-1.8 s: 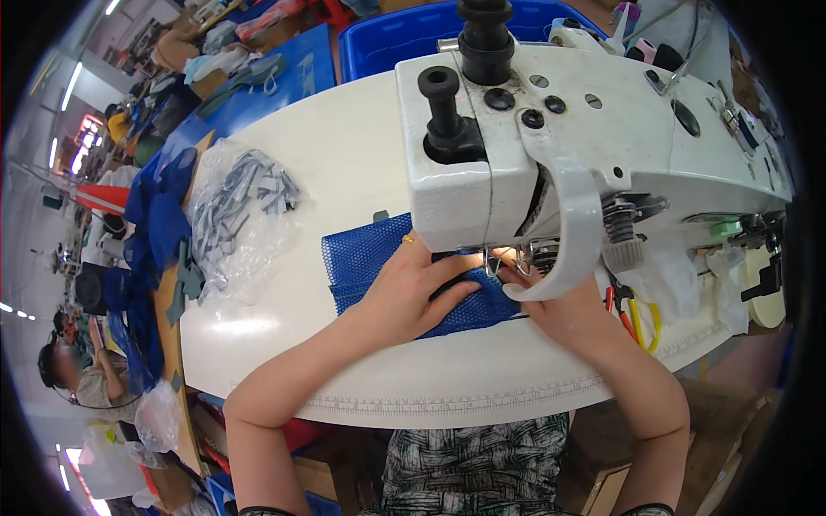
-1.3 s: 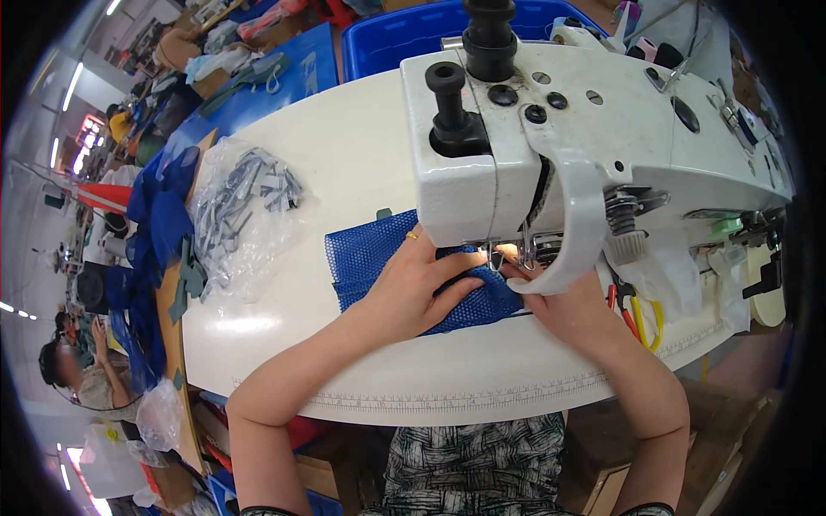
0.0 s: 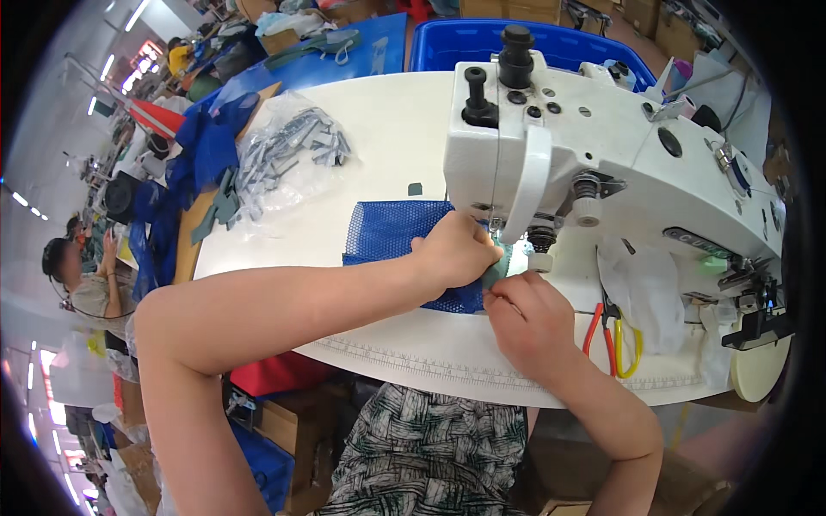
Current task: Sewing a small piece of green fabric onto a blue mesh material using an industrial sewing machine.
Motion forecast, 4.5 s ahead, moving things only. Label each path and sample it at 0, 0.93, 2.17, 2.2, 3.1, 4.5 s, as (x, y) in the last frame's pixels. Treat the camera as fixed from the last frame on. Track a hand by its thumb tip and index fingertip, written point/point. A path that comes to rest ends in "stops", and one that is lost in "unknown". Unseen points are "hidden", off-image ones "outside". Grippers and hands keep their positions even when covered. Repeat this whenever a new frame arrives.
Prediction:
left hand: (499, 249)/(488, 258) (492, 286)/(479, 285) (478, 270)/(475, 260) (477, 270)/(476, 259) (493, 263)/(468, 273) (471, 283)/(474, 273)
right hand: (493, 310)/(491, 300) (507, 301)/(501, 265) (508, 311)/(493, 276) (508, 310)/(493, 276) (488, 309)/(483, 295) (502, 323)/(483, 295)

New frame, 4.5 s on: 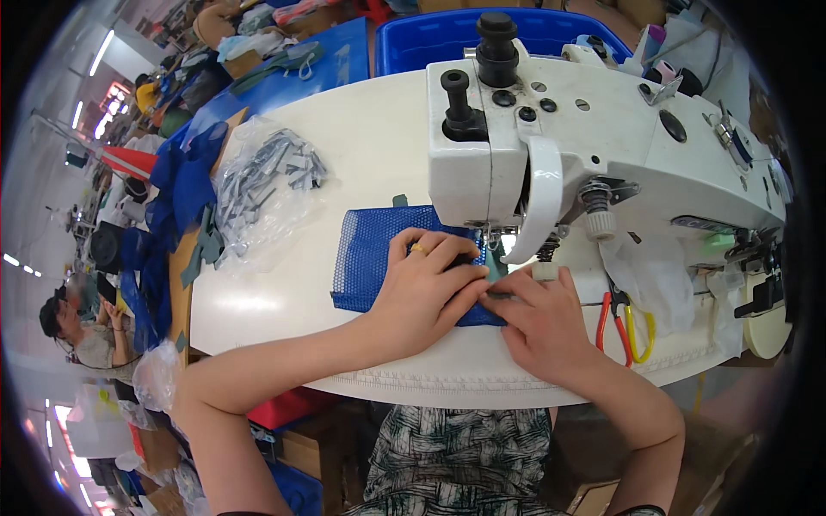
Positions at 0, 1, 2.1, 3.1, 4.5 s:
blue mesh fabric: (410, 262) (419, 248) (410, 243) (409, 259) (413, 258)
left hand: (473, 292)/(475, 281) (481, 278)/(478, 267) (472, 296)/(467, 273) (492, 265)/(478, 275) (472, 281)/(481, 261)
right hand: (510, 326)/(488, 301) (522, 309)/(497, 280) (503, 320)/(502, 303) (496, 317)/(492, 301) (515, 308)/(492, 277)

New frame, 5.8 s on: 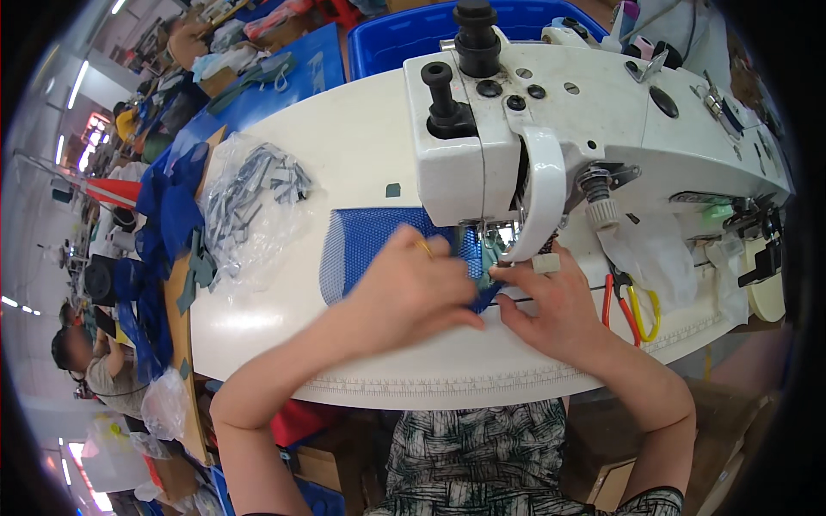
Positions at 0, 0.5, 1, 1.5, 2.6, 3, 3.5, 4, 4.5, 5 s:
left hand: (466, 323)/(453, 302) (481, 262)/(462, 282) (489, 260)/(478, 271) (487, 261)/(475, 277) (473, 286)/(476, 271) (476, 284)/(479, 270) (472, 282)/(472, 263) (486, 324)/(474, 320) (490, 258)/(484, 272) (483, 266)/(470, 275)
right hand: (512, 303)/(498, 276) (498, 314)/(495, 303) (496, 316)/(493, 306) (509, 299)/(503, 283) (506, 314)/(490, 298) (516, 303)/(496, 296) (517, 295)/(495, 274) (502, 313)/(493, 294) (492, 310)/(489, 300) (516, 290)/(494, 259)

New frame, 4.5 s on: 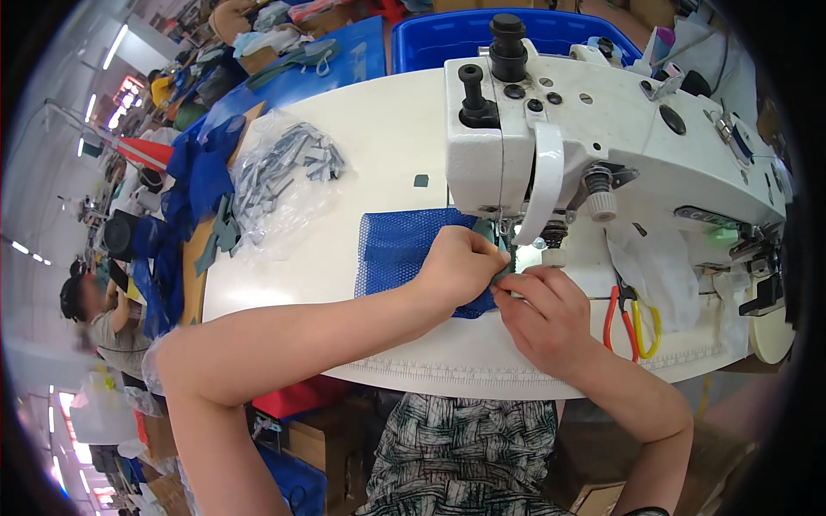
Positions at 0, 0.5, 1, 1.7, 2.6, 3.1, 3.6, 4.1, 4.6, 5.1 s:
left hand: (508, 257)/(499, 270) (500, 264)/(486, 271) (489, 297)/(492, 273) (494, 295)/(500, 264) (489, 295)/(501, 258) (490, 287)/(502, 265) (488, 274)/(496, 252) (495, 307)/(479, 295) (505, 249)/(488, 261) (506, 255)/(495, 266)
right hand: (502, 305)/(501, 295) (527, 291)/(510, 257) (527, 293)/(504, 262) (534, 301)/(517, 273) (533, 306)/(523, 291) (531, 302)/(521, 291) (536, 292)/(530, 280) (525, 298)/(518, 277) (509, 298)/(508, 292) (512, 305)/(507, 289)

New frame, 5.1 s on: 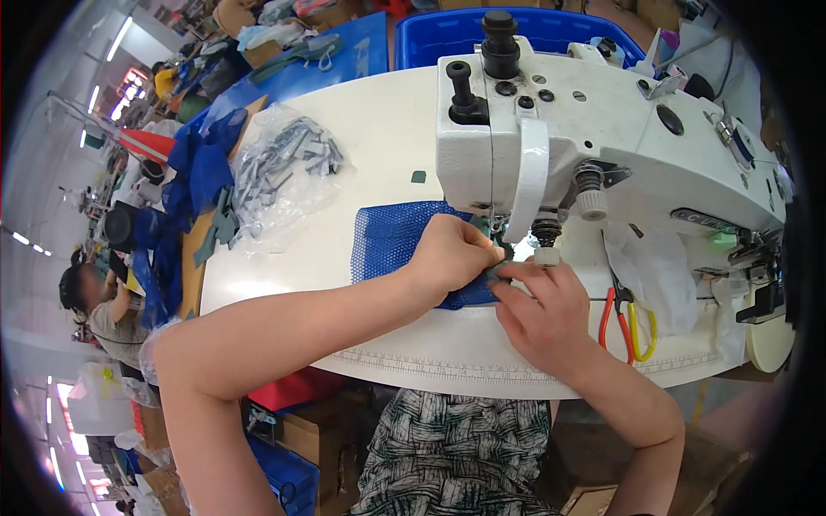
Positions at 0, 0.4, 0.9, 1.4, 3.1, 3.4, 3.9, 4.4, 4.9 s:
left hand: (502, 253)/(491, 263) (502, 255)/(496, 264) (500, 280)/(495, 294) (486, 279)/(500, 259) (488, 271)/(473, 282) (495, 262)/(484, 269) (498, 266)/(487, 274) (495, 309)/(488, 291) (464, 305)/(482, 294)
right hand: (506, 302)/(501, 287) (518, 295)/(512, 279) (516, 294)/(507, 273) (515, 302)/(499, 282) (500, 307)/(500, 302) (495, 306)/(492, 295) (502, 308)/(495, 292) (518, 295)/(502, 252) (508, 308)/(493, 273)

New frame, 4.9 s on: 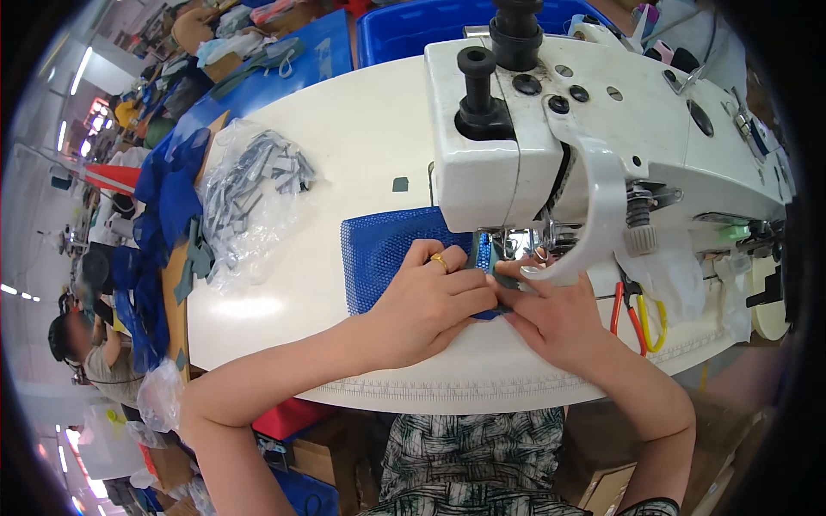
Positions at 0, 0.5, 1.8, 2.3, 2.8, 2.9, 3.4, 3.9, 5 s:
left hand: (466, 320)/(485, 307) (453, 305)/(483, 289) (455, 311)/(494, 277) (453, 312)/(491, 281) (457, 313)/(496, 275) (453, 316)/(496, 277) (446, 303)/(498, 263) (455, 294)/(471, 271) (484, 344)/(493, 325)
right hand: (512, 314)/(492, 280) (518, 315)/(496, 289) (519, 312)/(506, 298) (525, 307)/(511, 291) (524, 311)/(512, 296) (522, 312)/(511, 297) (527, 305)/(511, 288) (522, 305)/(508, 279) (511, 323)/(504, 296)

